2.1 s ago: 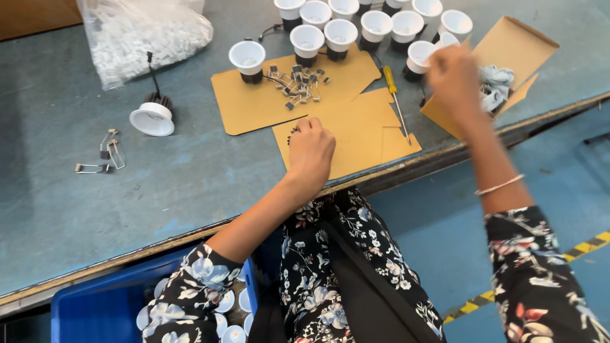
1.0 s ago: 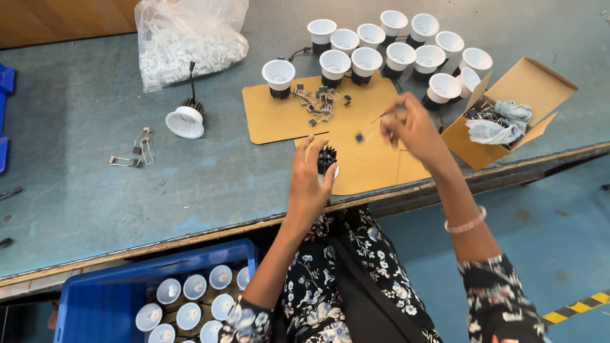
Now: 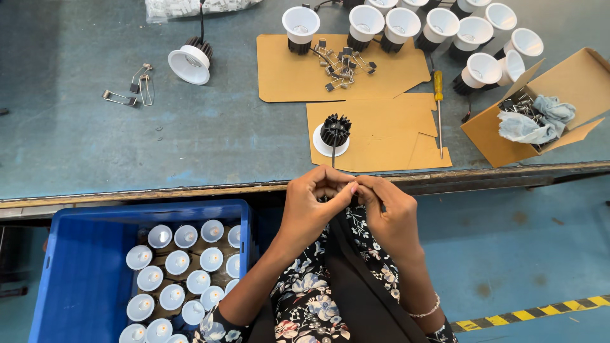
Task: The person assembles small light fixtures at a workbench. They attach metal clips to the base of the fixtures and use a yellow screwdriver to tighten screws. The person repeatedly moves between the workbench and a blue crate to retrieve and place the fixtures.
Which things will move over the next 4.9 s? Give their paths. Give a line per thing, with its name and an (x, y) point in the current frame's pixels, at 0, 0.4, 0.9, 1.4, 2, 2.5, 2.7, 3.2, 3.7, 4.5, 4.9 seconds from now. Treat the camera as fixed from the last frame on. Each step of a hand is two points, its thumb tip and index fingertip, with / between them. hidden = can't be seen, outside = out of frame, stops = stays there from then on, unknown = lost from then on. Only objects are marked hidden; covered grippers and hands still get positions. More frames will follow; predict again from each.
white light fixture with black finned base: (333, 134) (333, 134) (333, 134) (333, 134) (348, 136) (343, 143) (345, 147) (347, 152) (347, 153) (350, 154) (339, 209)
metal spring clip: (356, 187) (351, 193) (360, 200) (345, 190) (375, 161) (343, 160) (341, 162) (339, 166) (341, 167) (343, 169) (334, 228)
left hand: (352, 188)/(350, 181) (350, 196)/(349, 189) (359, 212)/(353, 205) (343, 190)/(347, 184) (346, 133)/(350, 116) (335, 159)/(339, 134) (327, 157)/(340, 138) (327, 150)/(341, 146) (333, 159)/(339, 153) (335, 163)/(341, 157) (329, 225)/(329, 216)
right hand: (360, 184)/(357, 177) (357, 190)/(356, 184) (371, 191)/(372, 188) (347, 204)/(346, 193) (380, 164)/(364, 164) (351, 159)/(336, 163) (348, 162)/(334, 166) (342, 172)/(333, 174) (341, 174)/(336, 174) (346, 176)/(347, 173) (341, 238)/(337, 236)

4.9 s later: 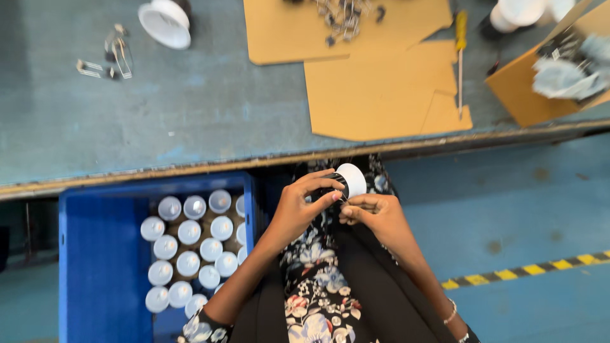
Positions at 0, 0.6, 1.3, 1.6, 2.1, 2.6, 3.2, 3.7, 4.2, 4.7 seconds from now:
white light fixture with black finned base: (346, 182) (341, 206) (339, 219) (339, 224) (339, 228) (339, 229) (336, 231) stops
metal spring clip: (342, 198) (338, 214) (335, 213) (335, 217) (334, 221) (331, 222) stops
left hand: (336, 196)/(336, 187) (332, 208)/(336, 205) (330, 214)/(331, 206) (330, 221)/(330, 212) (329, 225)/(329, 218) (329, 225)/(328, 219) (326, 228)/(327, 225) stops
right hand: (349, 209)/(345, 207) (339, 219)/(340, 220) (338, 219)/(334, 207) (337, 224)/(330, 213) (336, 227)/(333, 217) (335, 227)/(331, 216) (335, 224)/(328, 218) (336, 227)/(327, 221) (333, 231)/(327, 225) (333, 228)/(328, 220)

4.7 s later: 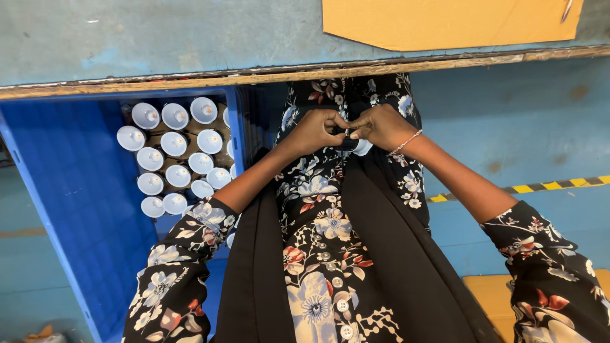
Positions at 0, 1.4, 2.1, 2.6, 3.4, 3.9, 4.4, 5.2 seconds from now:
white light fixture with black finned base: (356, 145) (357, 143) (357, 145) (357, 142) (355, 140) (362, 123) outside hidden
yellow-handled screwdriver: (567, 9) (567, 9) (567, 9) (567, 9) (567, 9) (567, 9) (567, 9) outside
metal spring clip: (348, 132) (349, 131) (349, 131) (349, 129) (350, 128) (368, 116) outside hidden
left hand: (344, 138)/(345, 131) (345, 138)/(344, 129) (345, 139)/(345, 129) (346, 135)/(349, 129) (344, 129)/(344, 125) (366, 136)/(363, 96) outside outside
right hand: (354, 137)/(348, 125) (355, 138)/(349, 129) (354, 137)/(350, 129) (355, 134)/(354, 123) (355, 134)/(348, 125) (373, 136)/(377, 108) outside outside

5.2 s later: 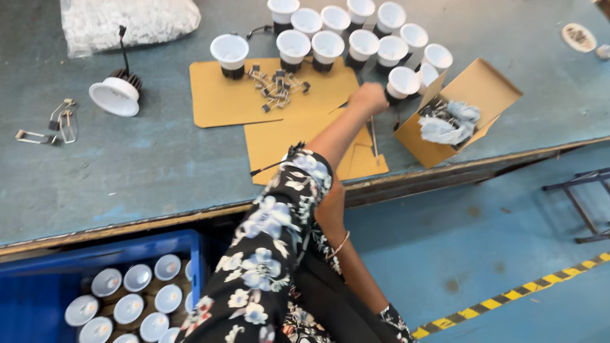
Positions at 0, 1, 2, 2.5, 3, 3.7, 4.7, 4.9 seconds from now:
yellow-handled screwdriver: (373, 126) (264, 103) (262, 114) (258, 114) (278, 105) (278, 99) (272, 100) (277, 102)
left hand: (385, 107)/(375, 101) (229, 36)/(248, 90) (231, 52)/(236, 100) (224, 51)/(233, 98) (260, 40)/(260, 90) (265, 36)/(257, 84) (256, 36)/(252, 84) (268, 37)/(259, 85)
right hand: (314, 183)/(317, 172) (297, 177)/(302, 179) (304, 172)/(300, 179) (304, 170)/(301, 178) (302, 170)/(297, 178) stops

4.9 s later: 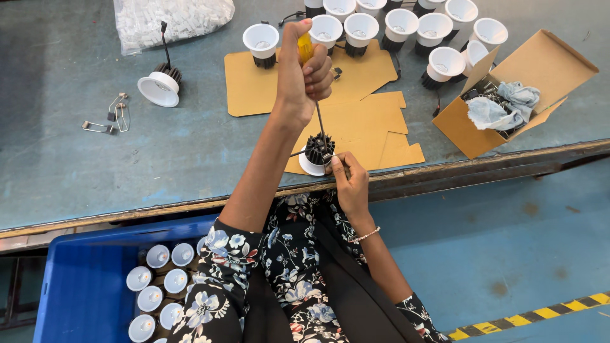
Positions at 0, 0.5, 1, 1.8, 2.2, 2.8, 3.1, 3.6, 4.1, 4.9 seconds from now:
white light fixture with black finned base: (317, 154) (318, 155) (317, 155) (317, 154) (316, 155) (318, 155) (318, 157) (318, 159) (317, 131) (317, 131)
yellow-handled screwdriver: (314, 88) (315, 88) (312, 88) (309, 91) (313, 91) (295, 91) (295, 93) (281, 85) (194, 130) (218, 119)
left hand: (304, 21)/(296, 71) (301, 22)/(299, 71) (295, 23)/(294, 68) (286, 23)/(293, 72) (290, 29)/(302, 72) (263, 26)/(274, 68) (262, 28)/(271, 69) (232, 22)/(260, 71) (148, 139)/(165, 143) (197, 129)/(192, 122)
right hand: (334, 156)/(330, 164) (335, 157)/(330, 164) (333, 158)/(329, 166) (332, 158)/(328, 165) (331, 159)/(327, 167) (334, 159)/(329, 166) (333, 159)/(329, 167) (308, 166)/(335, 150) (329, 103)/(327, 107) (352, 62)/(354, 61)

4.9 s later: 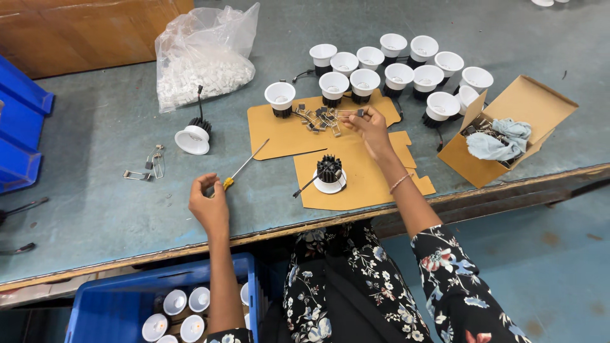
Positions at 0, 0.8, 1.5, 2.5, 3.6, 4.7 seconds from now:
white light fixture with black finned base: (330, 174) (330, 174) (330, 174) (334, 184) (337, 182) (335, 192)
metal spring clip: (351, 114) (328, 206) (324, 219) (366, 209) (362, 206) (335, 204)
left hand: (217, 182)/(213, 176) (312, 206)/(314, 196) (316, 222)/(317, 209) (336, 185)/(343, 168) (329, 182)/(352, 167) (319, 191)/(331, 183)
right hand: (353, 116)/(355, 114) (345, 200)/(335, 199) (333, 216)/(334, 209) (372, 216)/(359, 209) (370, 209)/(357, 205) (341, 205)/(331, 208)

